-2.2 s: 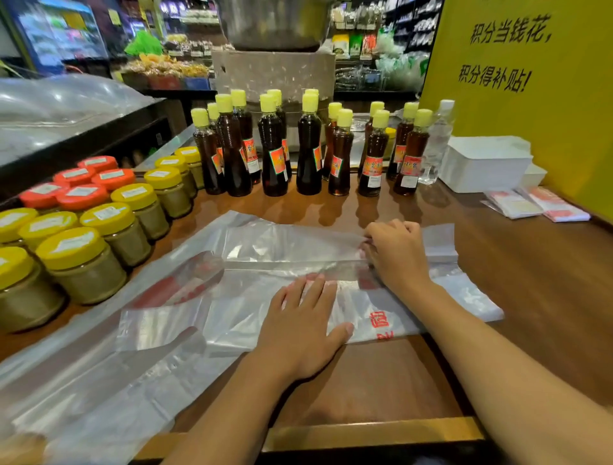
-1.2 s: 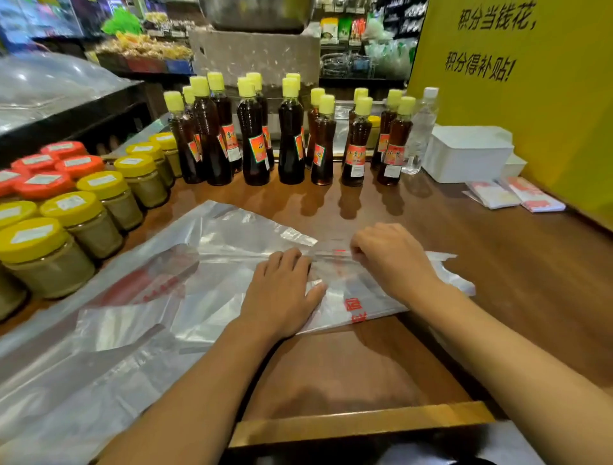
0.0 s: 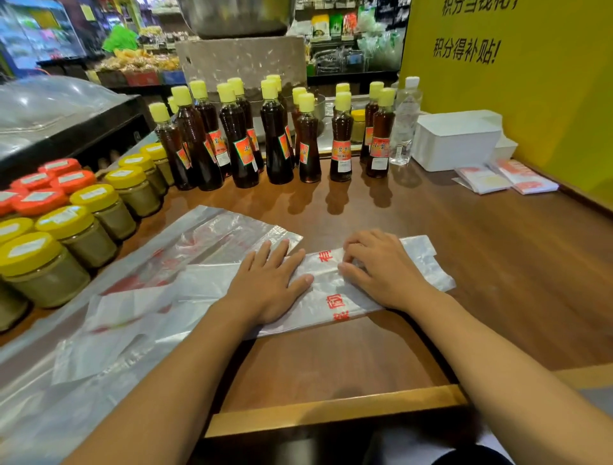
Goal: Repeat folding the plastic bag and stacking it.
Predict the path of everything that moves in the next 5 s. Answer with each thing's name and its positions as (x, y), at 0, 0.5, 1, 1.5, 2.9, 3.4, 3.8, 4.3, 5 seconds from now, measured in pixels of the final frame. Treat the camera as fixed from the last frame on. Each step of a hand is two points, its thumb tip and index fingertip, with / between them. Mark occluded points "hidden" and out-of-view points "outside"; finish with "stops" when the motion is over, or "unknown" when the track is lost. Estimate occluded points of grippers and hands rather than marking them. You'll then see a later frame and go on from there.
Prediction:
translucent plastic bag with red print: (292, 292) (289, 295) (284, 296) (289, 291) (285, 293) (287, 291) (286, 293) (290, 292) (277, 293)
left hand: (309, 274)/(302, 245) (302, 281)/(311, 256) (306, 283)/(294, 251) (286, 271)/(274, 242) (264, 273)/(268, 259) (310, 280)/(305, 254) (297, 273)/(293, 247) (284, 277)/(273, 249) (251, 279)/(242, 252)
right hand: (339, 262)/(346, 266) (347, 269)/(340, 261) (353, 279)/(345, 256) (366, 273)/(363, 246) (369, 265)/(372, 266) (372, 267)/(375, 263) (351, 264)/(350, 247) (367, 270)/(376, 244) (282, 281)/(290, 253)

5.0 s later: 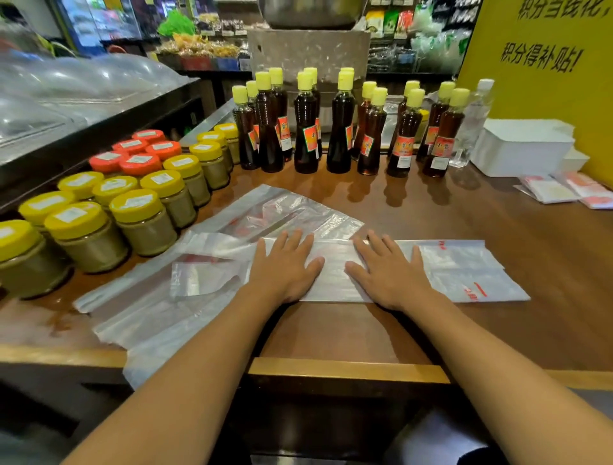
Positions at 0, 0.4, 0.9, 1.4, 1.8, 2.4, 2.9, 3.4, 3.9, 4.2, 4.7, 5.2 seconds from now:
translucent plastic bag with red print: (340, 270) (334, 270) (334, 270) (345, 270) (367, 263) (363, 265) (355, 255) (355, 252) (359, 250) (348, 251) (342, 250) (337, 259)
left hand: (319, 254)/(310, 229) (271, 255)/(258, 230) (323, 248)/(323, 206) (409, 297)/(410, 271) (417, 281)/(405, 280) (397, 269)/(395, 262) (389, 245)/(385, 243) (384, 253)/(386, 229) (374, 246)/(358, 241) (342, 241)/(321, 240) (317, 242)/(297, 250) (299, 264)/(288, 262)
right hand: (348, 260)/(355, 236) (401, 256)/(412, 232) (434, 255)/(450, 233) (470, 252)/(465, 240) (511, 259)/(495, 231) (489, 286)/(483, 278) (487, 239)/(488, 249) (481, 242)/(484, 235) (481, 238)/(489, 232) (485, 237)/(489, 234) (481, 236)/(477, 219) (347, 247)/(357, 249)

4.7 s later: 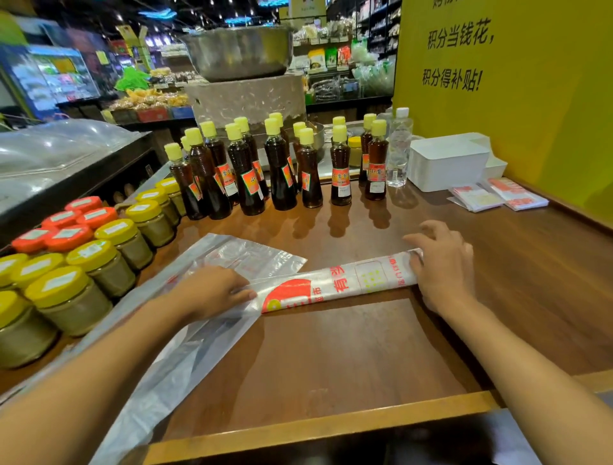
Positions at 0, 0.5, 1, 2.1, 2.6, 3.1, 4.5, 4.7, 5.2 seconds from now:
translucent plastic bag with red print: (283, 293) (277, 304) (277, 305) (276, 308) (284, 314) (287, 313) (288, 318) (288, 318) (289, 308)
left hand: (256, 289)/(239, 300) (236, 318)/(227, 316) (171, 337)/(178, 334) (214, 354)/(216, 336) (205, 358)/(215, 328) (223, 352)/(222, 314) (246, 363)/(236, 341) (245, 361)/(238, 341) (239, 331)/(235, 337)
right hand: (412, 257)/(406, 241) (286, 290)/(299, 289) (291, 291)/(302, 289) (298, 314)/(296, 303) (304, 353)/(303, 336) (301, 349)/(297, 326) (306, 334)/(305, 320) (304, 345)/(303, 310) (321, 333)/(308, 316)

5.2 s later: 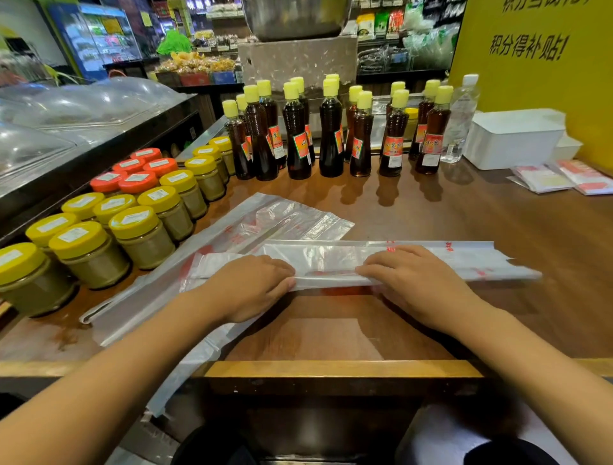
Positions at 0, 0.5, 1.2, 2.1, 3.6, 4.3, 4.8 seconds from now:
translucent plastic bag with red print: (345, 265) (345, 259) (348, 257) (344, 253) stops
left hand: (299, 278)/(289, 286) (306, 254)/(292, 262) (344, 241)/(331, 243) (328, 234)/(329, 234) (314, 244)/(300, 223) (299, 248)/(299, 230) (257, 274)/(258, 253)
right hand: (375, 291)/(362, 274) (375, 253)/(381, 252) (369, 245)/(376, 249) (377, 237)/(385, 237) (442, 244)/(447, 224) (309, 254)/(309, 240) (335, 256)/(336, 248)

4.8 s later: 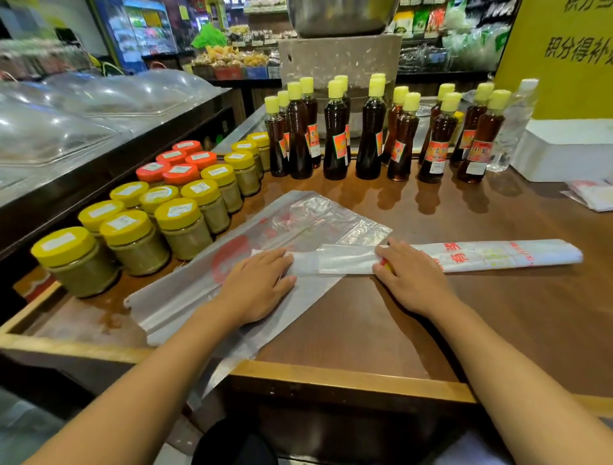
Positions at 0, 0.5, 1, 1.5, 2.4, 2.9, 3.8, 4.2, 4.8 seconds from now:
translucent plastic bag with red print: (388, 259) (398, 259) (408, 258) (431, 258) (437, 257) (426, 251) (416, 254) (415, 236) (416, 237)
left hand: (295, 274)/(294, 253) (338, 276)/(335, 237) (277, 249)/(284, 234) (331, 242)/(342, 235) (343, 249)/(331, 216) (361, 265)/(367, 261) (406, 296)/(412, 282) (395, 261)/(394, 266) (395, 250)/(393, 273)
right hand: (375, 263)/(375, 254) (371, 265)/(377, 248) (379, 260)/(378, 252) (375, 266)/(376, 250) (373, 267)/(369, 260) (402, 265)/(402, 266) (418, 272)/(405, 270) (432, 286)/(414, 278) (427, 263)/(426, 270)

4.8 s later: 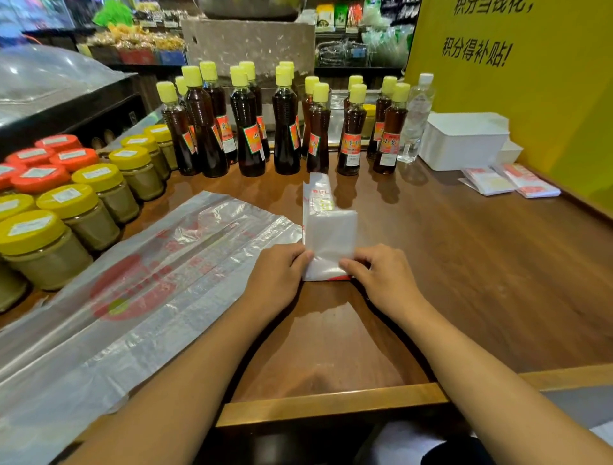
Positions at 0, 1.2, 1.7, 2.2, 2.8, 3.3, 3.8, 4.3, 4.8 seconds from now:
translucent plastic bag with red print: (327, 235) (312, 242) (312, 243) (310, 240) (316, 241) (319, 231) (317, 248) stops
left hand: (307, 250)/(305, 275) (304, 257)/(281, 223) (303, 257)/(309, 239) (304, 262)/(300, 231) (318, 289)/(308, 281) (310, 268)/(309, 266) (300, 236)/(311, 242) (313, 269)/(317, 258) (313, 280)/(324, 272)
right hand: (339, 260)/(339, 267) (328, 256)/(340, 248) (325, 257)/(319, 239) (326, 260)/(320, 233) (323, 262)/(322, 237) (348, 252)/(329, 240) (344, 268)/(332, 265) (335, 250)/(329, 259) (329, 244)/(333, 259)

